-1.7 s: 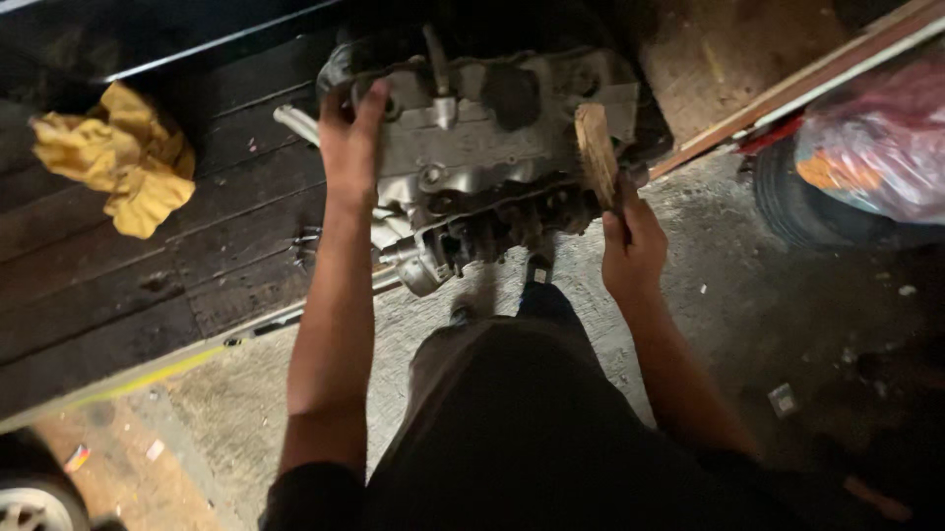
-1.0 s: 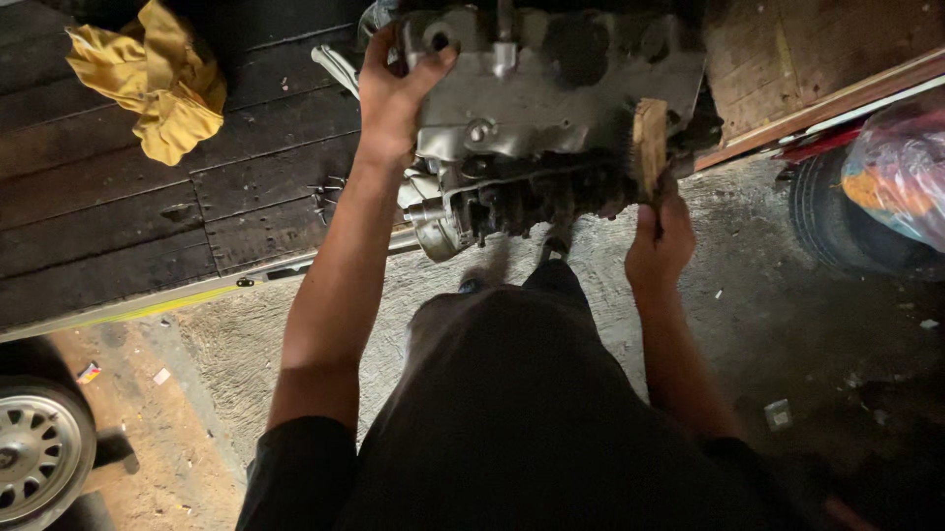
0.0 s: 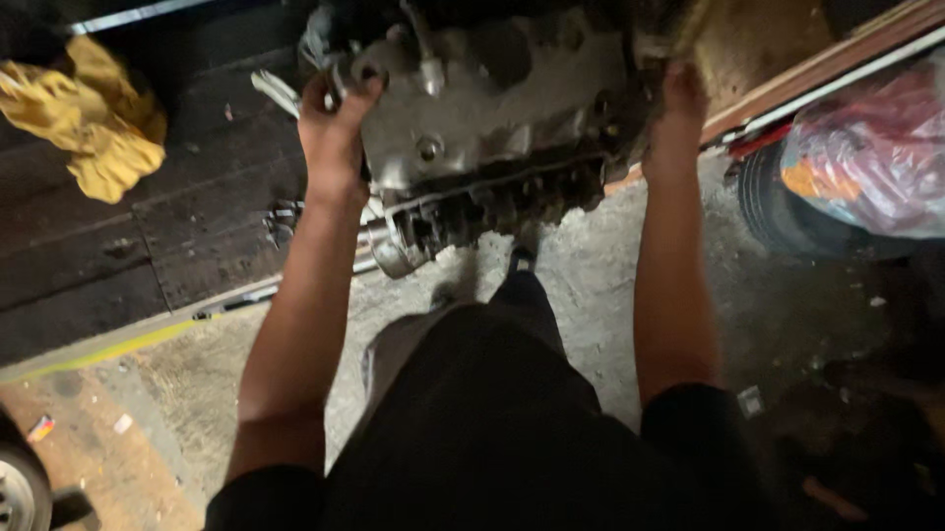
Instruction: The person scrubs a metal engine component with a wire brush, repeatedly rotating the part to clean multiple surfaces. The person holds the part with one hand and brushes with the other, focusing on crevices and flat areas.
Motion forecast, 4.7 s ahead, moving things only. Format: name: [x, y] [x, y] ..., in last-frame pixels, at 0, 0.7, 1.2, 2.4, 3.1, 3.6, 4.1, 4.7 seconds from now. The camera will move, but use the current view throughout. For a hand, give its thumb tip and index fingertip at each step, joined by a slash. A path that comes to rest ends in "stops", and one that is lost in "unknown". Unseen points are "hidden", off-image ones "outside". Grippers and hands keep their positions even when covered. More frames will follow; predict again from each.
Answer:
silver Suzuki valve cover: [484, 103] [483, 112] [478, 112] [470, 105] [483, 138] [451, 113] [247, 197] [197, 257]
wooden-handled wire brush: [688, 37] [649, 38] [609, 160] [623, 88] [675, 42] [663, 32] [354, 45] [229, 153]
left hand: [369, 85]/[346, 62] [371, 90]/[343, 62] [365, 91]/[337, 62] [366, 91]/[341, 60] [379, 117]/[347, 85] [298, 129]/[245, 76] [93, 253]/[84, 221] [134, 271]/[129, 260]
right hand: [681, 65]/[669, 53] [654, 62]/[625, 50] [595, 196]/[619, 177] [621, 143]/[645, 124] [622, 97]/[626, 90] [602, 66]/[625, 28] [342, 127]/[347, 95] [191, 166]/[214, 167]

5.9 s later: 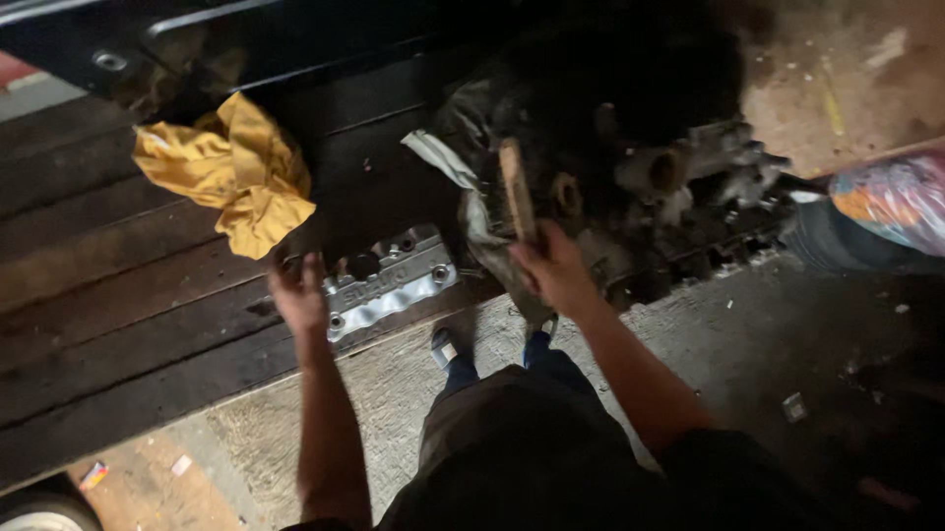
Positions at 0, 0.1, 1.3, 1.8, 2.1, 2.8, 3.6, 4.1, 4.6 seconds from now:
wooden-handled wire brush: [518, 199] [591, 179] [724, 134] [754, 113] [690, 151] [706, 199] [706, 139] [713, 113] [677, 126]
left hand: [316, 251]/[287, 241] [398, 228]/[365, 210] [589, 223]/[553, 196] [610, 227]/[577, 190] [604, 228]/[575, 189] [586, 216]/[568, 186] [575, 226]/[557, 195] stops
right hand: [517, 247]/[519, 234] [597, 233]/[597, 212] [750, 176]/[744, 146] [756, 176]/[764, 152] [690, 210]/[704, 162] [721, 241]/[726, 195] [699, 193]/[720, 144] [697, 174]/[728, 143] [670, 180]/[691, 142]

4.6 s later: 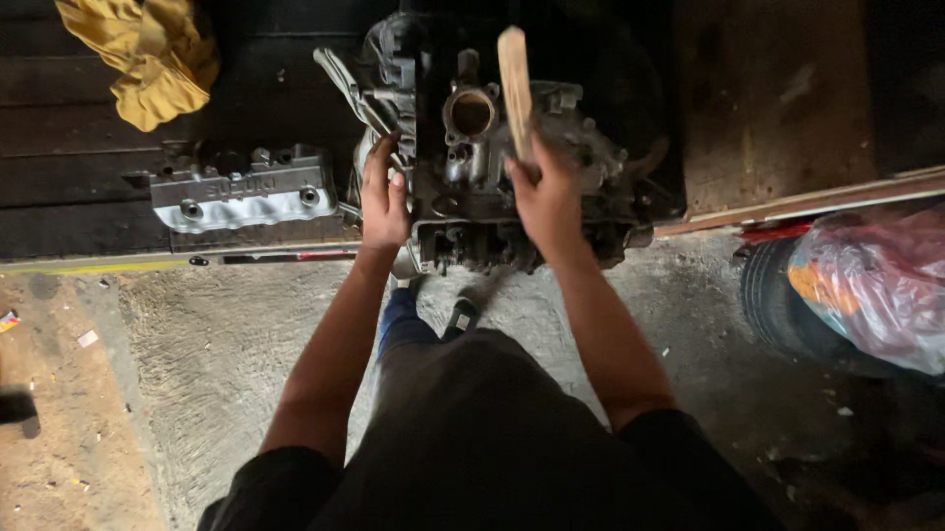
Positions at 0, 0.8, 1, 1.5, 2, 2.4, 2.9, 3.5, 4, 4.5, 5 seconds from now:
wooden-handled wire brush: [518, 100] [538, 174] [539, 206] [522, 212] [542, 223] [542, 222] [535, 216] [571, 204] [536, 221] [516, 221] [522, 224]
right hand: [508, 157]/[528, 121] [541, 231]/[561, 192] [553, 250]/[560, 231] [542, 262]/[547, 231] [561, 257]/[562, 227] [554, 265]/[558, 233] [573, 240]/[557, 220] [602, 236]/[595, 215] [566, 228]/[558, 223] [554, 230]/[546, 220] [558, 241]/[546, 231]

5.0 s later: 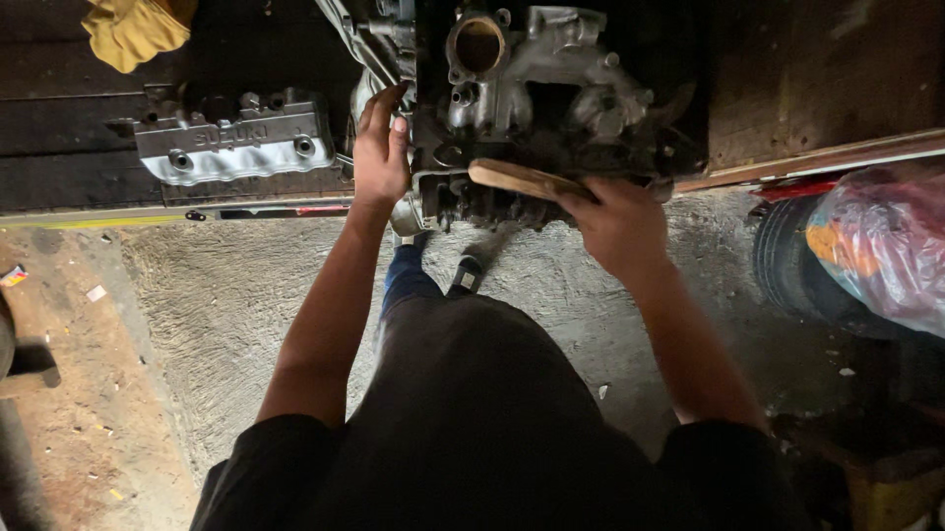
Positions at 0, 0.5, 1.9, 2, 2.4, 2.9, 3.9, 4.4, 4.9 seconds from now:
wooden-handled wire brush: [532, 181] [556, 158] [562, 142] [572, 132] [555, 142] [546, 146] [566, 131] [590, 124] [603, 159]
right hand: [570, 201]/[559, 189] [589, 203]/[593, 182] [597, 176]/[602, 150] [604, 165]/[610, 143] [589, 182]/[594, 156] [577, 192]/[581, 163] [588, 178]/[594, 160] [602, 182]/[611, 162] [608, 205]/[631, 183]

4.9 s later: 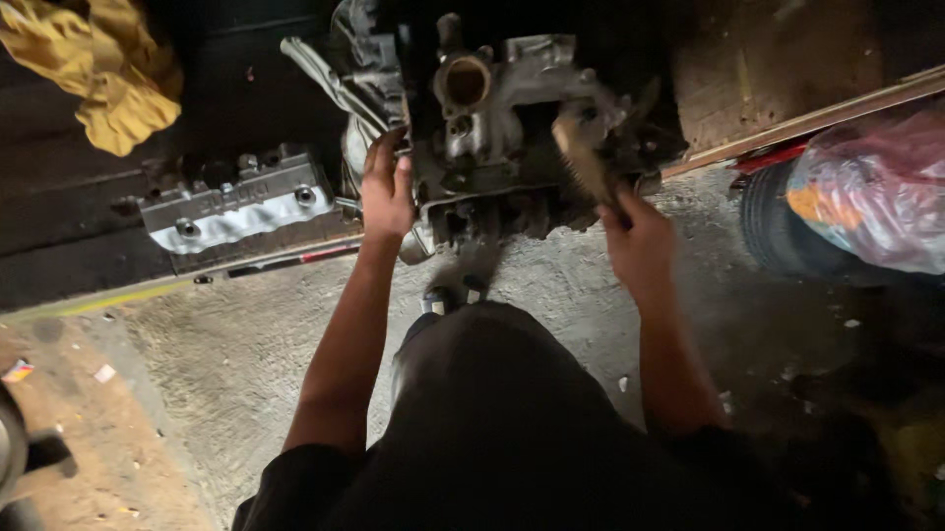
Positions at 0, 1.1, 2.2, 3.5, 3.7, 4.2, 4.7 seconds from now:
wooden-handled wire brush: [588, 165] [571, 162] [554, 147] [542, 150] [550, 157] [558, 146] [570, 140]
left hand: [405, 158]/[398, 131] [415, 148]/[408, 125] [422, 155]/[406, 126] stops
right hand: [601, 207]/[618, 183] [591, 204]/[595, 181] [581, 187]/[579, 160] [569, 196]/[567, 166] [574, 198]/[577, 173] [580, 184]/[585, 158] [603, 165]/[603, 141]

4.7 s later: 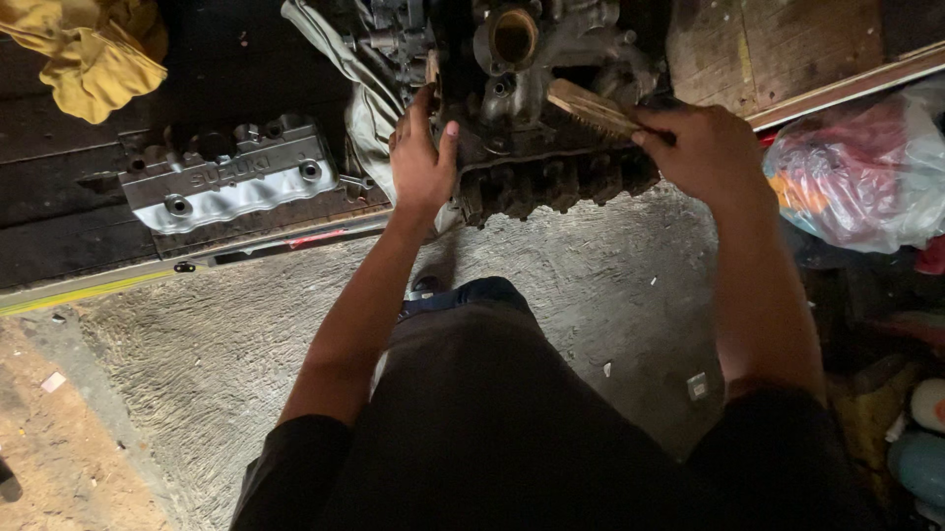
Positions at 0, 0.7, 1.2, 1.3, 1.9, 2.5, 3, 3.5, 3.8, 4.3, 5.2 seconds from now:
wooden-handled wire brush: [602, 114] [581, 120] [597, 109] [583, 126] [572, 164] [603, 150] [612, 136] [588, 156] [610, 149] [646, 113] [583, 159]
right hand: [636, 140]/[636, 117] [597, 167]/[602, 138] [623, 153]/[629, 132] [611, 165]/[615, 142] [611, 173]/[605, 166] [627, 176]/[637, 150] [643, 167]/[651, 150] [623, 170]/[624, 165] [641, 174]/[653, 163] [666, 147]/[674, 133] [611, 182]/[618, 167]

